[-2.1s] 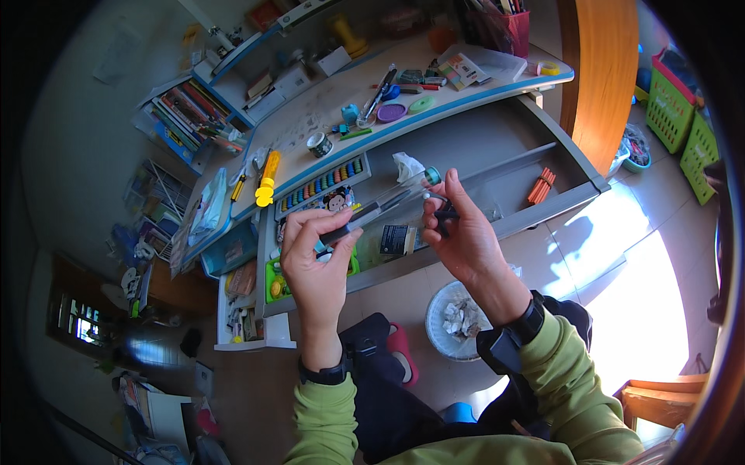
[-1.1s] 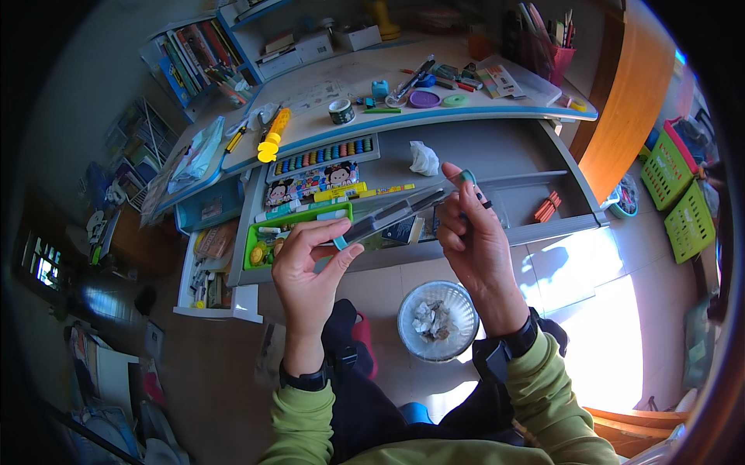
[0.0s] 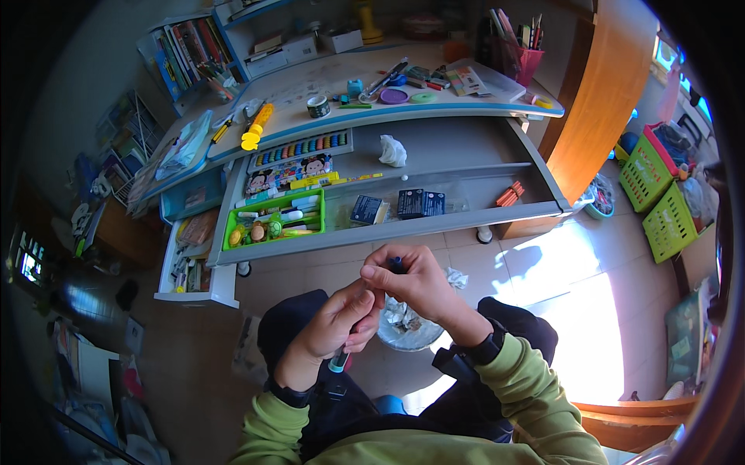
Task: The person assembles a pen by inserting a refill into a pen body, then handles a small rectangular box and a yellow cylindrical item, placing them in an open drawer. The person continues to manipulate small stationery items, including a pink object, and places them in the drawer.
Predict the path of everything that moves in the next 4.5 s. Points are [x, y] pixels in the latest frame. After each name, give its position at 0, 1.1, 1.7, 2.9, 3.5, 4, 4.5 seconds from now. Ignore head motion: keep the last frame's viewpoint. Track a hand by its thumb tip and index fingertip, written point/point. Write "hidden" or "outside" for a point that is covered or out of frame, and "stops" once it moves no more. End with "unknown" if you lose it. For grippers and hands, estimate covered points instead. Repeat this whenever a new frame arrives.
clear plastic refill tube: [355, 329] [351, 316] [365, 285] [425, 219] [426, 217] stops
teal tube cap: [336, 366] [380, 353] [384, 346] hidden hidden hidden [369, 211]
bunch of dark ink cartridges: [396, 265] [380, 310] [390, 272] [432, 237] [429, 237] [434, 229] [438, 222]
left hand: [367, 291]/[381, 305] [325, 302]/[344, 268] [316, 285]/[315, 251] [374, 211]/[367, 212] [376, 209]/[378, 208] [366, 199]/[368, 204] [359, 195]/[365, 203]
right hand: [365, 271]/[362, 275] [354, 335]/[359, 325] [366, 276]/[354, 291] [439, 206]/[433, 216] [436, 206]/[432, 217] [430, 200]/[425, 213] [428, 196]/[425, 208]

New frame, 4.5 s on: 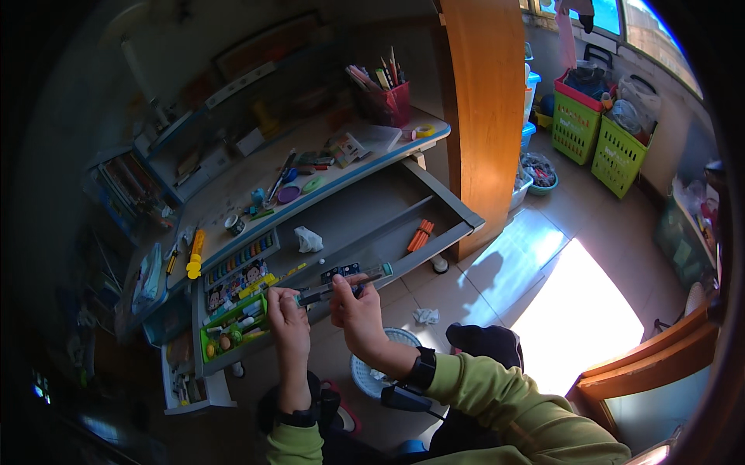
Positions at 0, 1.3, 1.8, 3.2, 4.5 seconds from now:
clear plastic refill tube: [343, 286] [356, 267] [354, 267] [353, 249] [350, 255]
teal tube cap: [299, 301] hidden hidden [310, 259] [309, 290]
bunch of dark ink cartridges: [356, 291] [372, 269] [371, 270] [371, 254] [363, 261]
left hand: [287, 291]/[294, 296] [313, 287]/[312, 272] [307, 284]/[308, 266] [316, 264]/[309, 255] [313, 292]/[303, 263]
right hand: [338, 274]/[342, 283] [353, 253]/[355, 266] [346, 253]/[352, 264] [356, 232]/[359, 251] [357, 237]/[358, 255]

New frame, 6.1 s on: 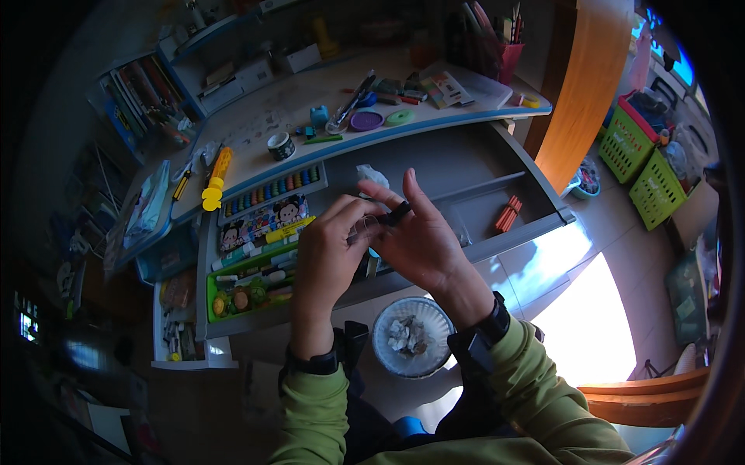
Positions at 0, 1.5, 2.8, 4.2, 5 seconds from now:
clear plastic refill tube: [370, 228] [383, 223] [334, 225] [324, 220] [356, 224]
bunch of dark ink cartridges: [396, 214] [417, 195] [424, 185] [423, 191] [377, 234]
left hand: [376, 231]/[377, 212] [385, 231]/[387, 200] [307, 198]/[324, 157] [283, 197]/[290, 167] [358, 225]/[362, 212]
right hand: [413, 172]/[366, 186] [399, 175]/[364, 169] [445, 153]/[399, 146] [434, 157]/[394, 151] [377, 211]/[357, 214]

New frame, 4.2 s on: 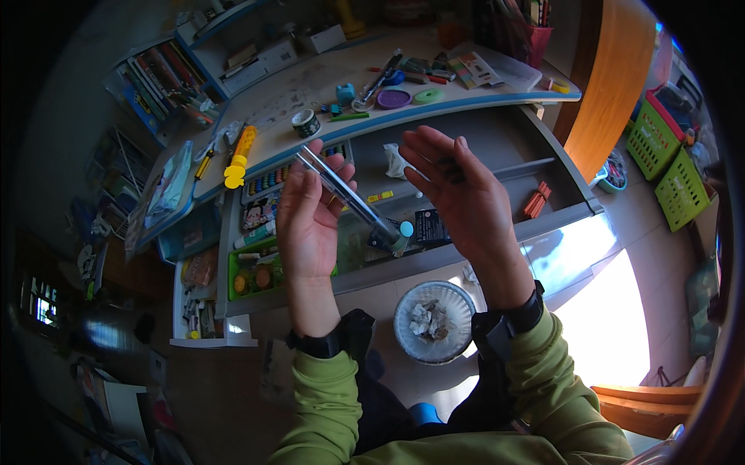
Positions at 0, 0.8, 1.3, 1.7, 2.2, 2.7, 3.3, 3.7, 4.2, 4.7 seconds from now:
clear plastic refill tube: [349, 198] [383, 203] [367, 195] [357, 190] [343, 214] [349, 201] [379, 206] [382, 196] [380, 203] [371, 204]
bunch of dark ink cartridges: [452, 171] [403, 214] [407, 202] [424, 192] [410, 201] [405, 202] [401, 233] [400, 225] [412, 214] [408, 213]
left hand: [308, 173]/[314, 144] [384, 203]/[388, 190] [367, 197]/[374, 179] [360, 209]/[369, 173] [372, 213]/[367, 183] [375, 202]/[365, 174] [393, 216]/[394, 191] [404, 210]/[410, 192] [404, 220]/[395, 203] [385, 215]/[388, 202]
right hand: [464, 137]/[422, 129] [404, 191]/[383, 193] [403, 194]/[385, 189] [418, 183]/[401, 179] [405, 197]/[389, 187] [403, 193]/[386, 188] [403, 220]/[376, 221] [401, 211]/[377, 205] [409, 192]/[388, 186] [414, 196]/[393, 191]

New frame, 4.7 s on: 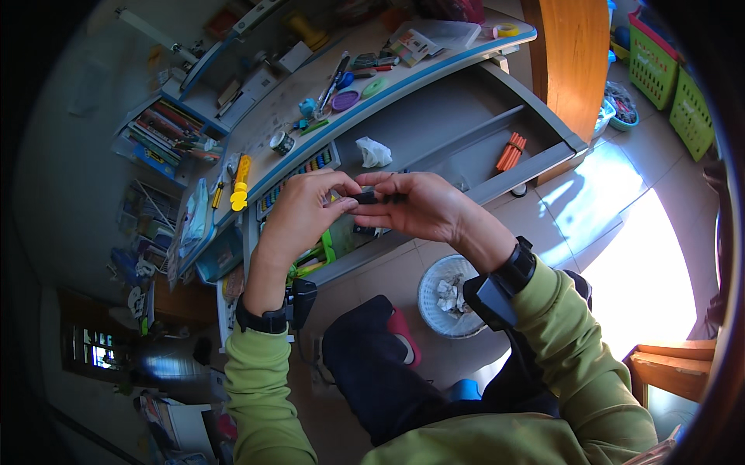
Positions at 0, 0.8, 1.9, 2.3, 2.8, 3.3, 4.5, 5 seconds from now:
clear plastic refill tube: [340, 198] [320, 195] [356, 182] [352, 187] [315, 223] [318, 188] [334, 189] [316, 200]
bunch of dark ink cartridges: [377, 198] [364, 190] [375, 169] [361, 172] [357, 153] [273, 156] hidden hidden
left hand: [354, 204]/[355, 192] [331, 198]/[335, 184] [373, 174]/[369, 159] [368, 178]/[358, 159] [281, 182]/[288, 163] [331, 180]/[329, 180] [339, 175]/[339, 169] [328, 188]/[321, 165]
right hand: [378, 181]/[360, 181] [384, 179]/[350, 181] [358, 171]/[351, 162] [341, 179]/[325, 164] [325, 151]/[326, 167] [255, 160]/[262, 182] [279, 185]/[291, 165] [305, 198]/[305, 173]

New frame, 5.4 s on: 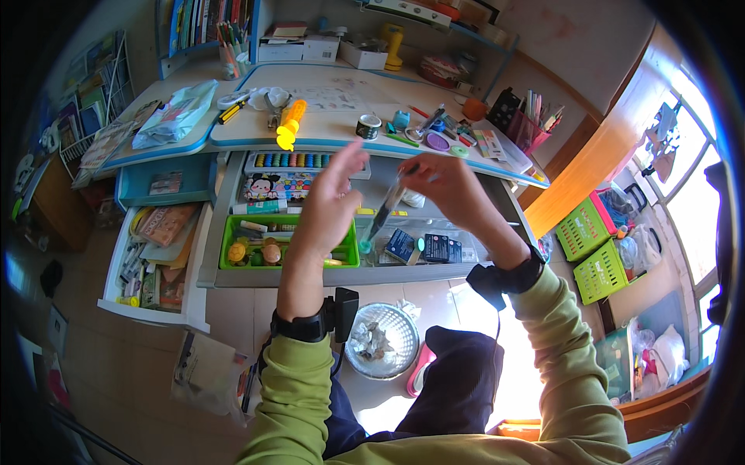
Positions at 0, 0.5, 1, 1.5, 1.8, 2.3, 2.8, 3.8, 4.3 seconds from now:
clear plastic refill tube: [385, 209] [390, 215] [389, 204] [391, 198] [398, 194] [401, 198] [378, 191] [368, 210] [365, 237]
small dark blue box: [402, 245] [402, 245] [402, 245] [402, 245] [402, 245] [402, 245] [400, 245] [389, 234] [389, 246]
left hand: [361, 192]/[362, 143] [341, 159]/[342, 137] [352, 165]/[359, 149] [363, 172]/[370, 155] [358, 171]/[365, 155] [399, 218]/[394, 196] [380, 212]/[371, 194] [368, 234]/[358, 212] [366, 221]/[367, 215]
right hand: [404, 184]/[400, 173] [409, 175]/[407, 165] [419, 169]/[405, 156] [427, 170]/[412, 154] [436, 161]/[421, 148] [417, 178]/[404, 161] [404, 257]/[408, 234] [393, 248]/[382, 225] [396, 261]/[388, 234]

